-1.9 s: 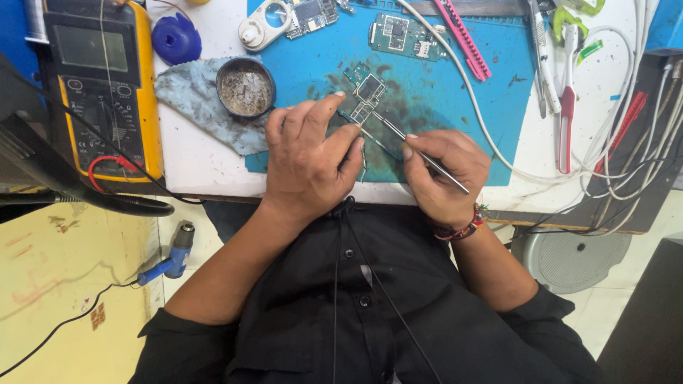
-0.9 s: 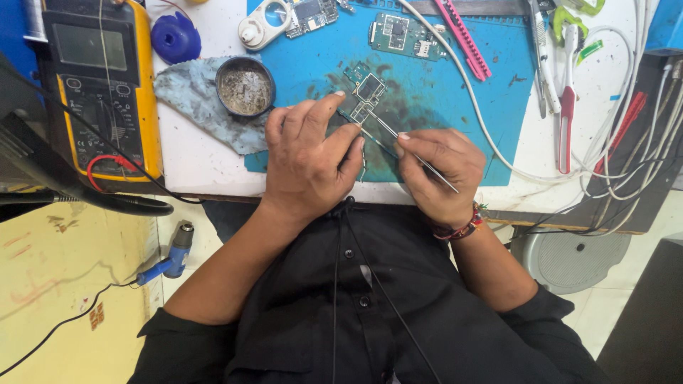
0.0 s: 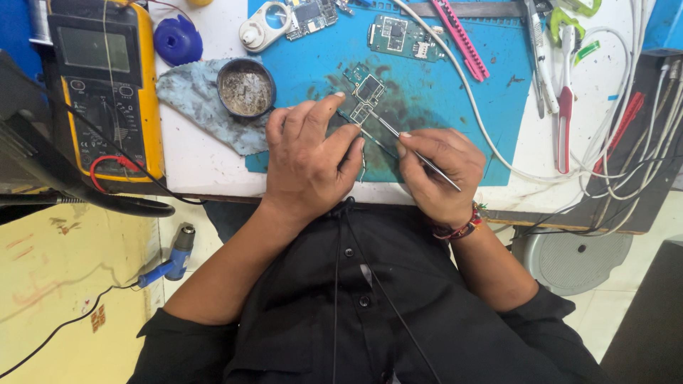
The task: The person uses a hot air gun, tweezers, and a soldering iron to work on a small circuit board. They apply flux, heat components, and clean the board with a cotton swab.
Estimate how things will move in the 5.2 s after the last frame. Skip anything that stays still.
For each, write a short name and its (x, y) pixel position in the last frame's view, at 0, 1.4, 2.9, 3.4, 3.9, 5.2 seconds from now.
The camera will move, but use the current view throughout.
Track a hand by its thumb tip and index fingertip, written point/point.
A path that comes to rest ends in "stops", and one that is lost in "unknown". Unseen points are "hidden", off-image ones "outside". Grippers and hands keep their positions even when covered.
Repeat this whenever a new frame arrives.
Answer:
metal tweezers: (413, 147) (414, 146) (306, 130) (297, 122) (311, 125) (310, 124)
green-handled soldering iron: hidden hidden hidden (436, 160) (430, 172) (425, 169)
left hand: (362, 143)/(353, 128) (362, 144)/(355, 128) (348, 129)/(341, 116) (344, 117)/(334, 115) (352, 121)/(343, 116) (351, 118)/(341, 114)
right hand: (404, 150)/(404, 138) (404, 145)/(406, 135) outside (433, 158)/(442, 143) (411, 160)/(422, 157) (408, 157)/(417, 155)

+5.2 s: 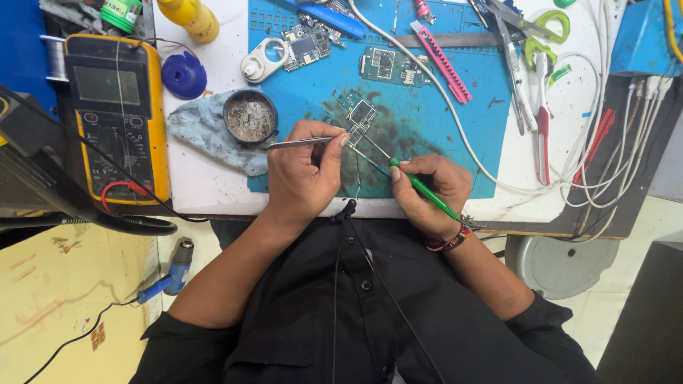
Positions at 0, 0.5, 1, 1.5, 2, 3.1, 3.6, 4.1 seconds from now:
metal tweezers: (306, 141) (305, 142) (305, 141) (306, 140) (307, 140) (256, 146) (259, 143) (305, 140)
green-handled soldering iron: (413, 180) (413, 178) (413, 177) (413, 177) (413, 177) (413, 160) (376, 136) (424, 144)
left hand: (344, 135)/(334, 132) (343, 135)/(333, 132) (342, 134)/(334, 132) (343, 135)/(334, 131) (342, 135)/(333, 131) (289, 135)/(277, 130) (291, 132)/(278, 125) (338, 138)/(328, 131)
right hand: (397, 169)/(405, 167) (397, 168)/(405, 167) (398, 168)/(406, 168) (398, 168)/(406, 166) (397, 167)/(405, 166) (406, 156)/(397, 146) (352, 151)/(362, 112) (416, 159)/(420, 120)

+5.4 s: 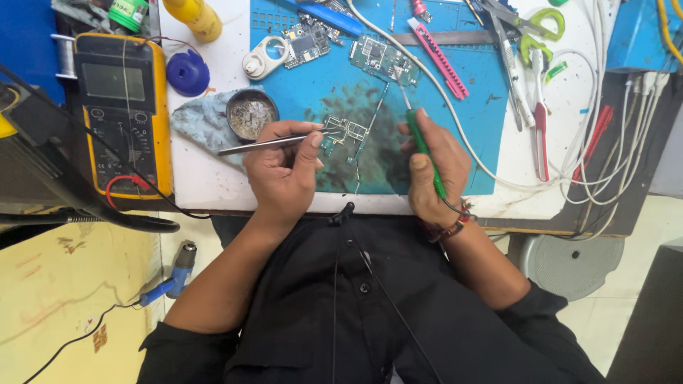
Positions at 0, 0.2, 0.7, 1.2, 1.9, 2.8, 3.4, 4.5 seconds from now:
metal tweezers: (280, 141) (287, 142) (297, 142) stops
green-handled soldering iron: (420, 142) (421, 169) (414, 170) stops
left hand: (317, 136)/(309, 128) (326, 136)/(318, 131) (333, 134)/(325, 132) stops
right hand: (409, 151)/(414, 120) (404, 156)/(410, 145) (397, 158)/(406, 156) stops

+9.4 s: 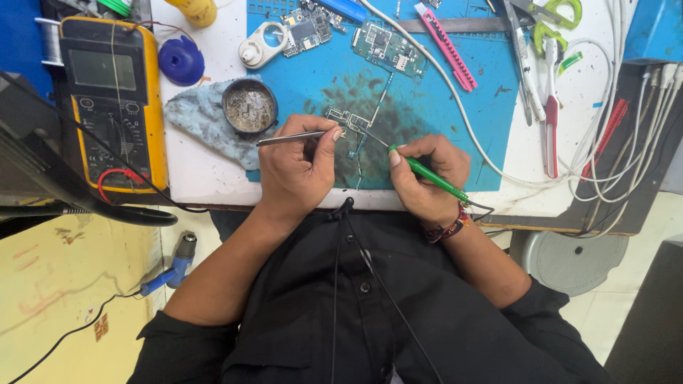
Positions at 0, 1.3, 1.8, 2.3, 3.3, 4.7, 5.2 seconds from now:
metal tweezers: (301, 135) (276, 143) (278, 144) (282, 139) (282, 140) (308, 137) (307, 138)
green-handled soldering iron: (415, 164) (395, 161) (398, 154) (414, 152) (410, 132) (419, 165) (419, 165)
L-shaped circuit board with thin arm: (348, 122) (357, 131) (362, 134) (374, 136) (373, 125) (358, 126) (358, 126)
left hand: (337, 129)/(329, 126) (315, 134)/(306, 128) (318, 134)/(308, 126) (322, 132)/(311, 125) (324, 132)/(312, 123) (344, 131)/(335, 126) (343, 131)/(335, 127)
right hand: (396, 151)/(406, 152) (369, 160)/(379, 137) (366, 164)/(383, 136) (392, 152)/(400, 132) (372, 152)/(398, 111) (402, 152)/(411, 153) (401, 152)/(410, 153)

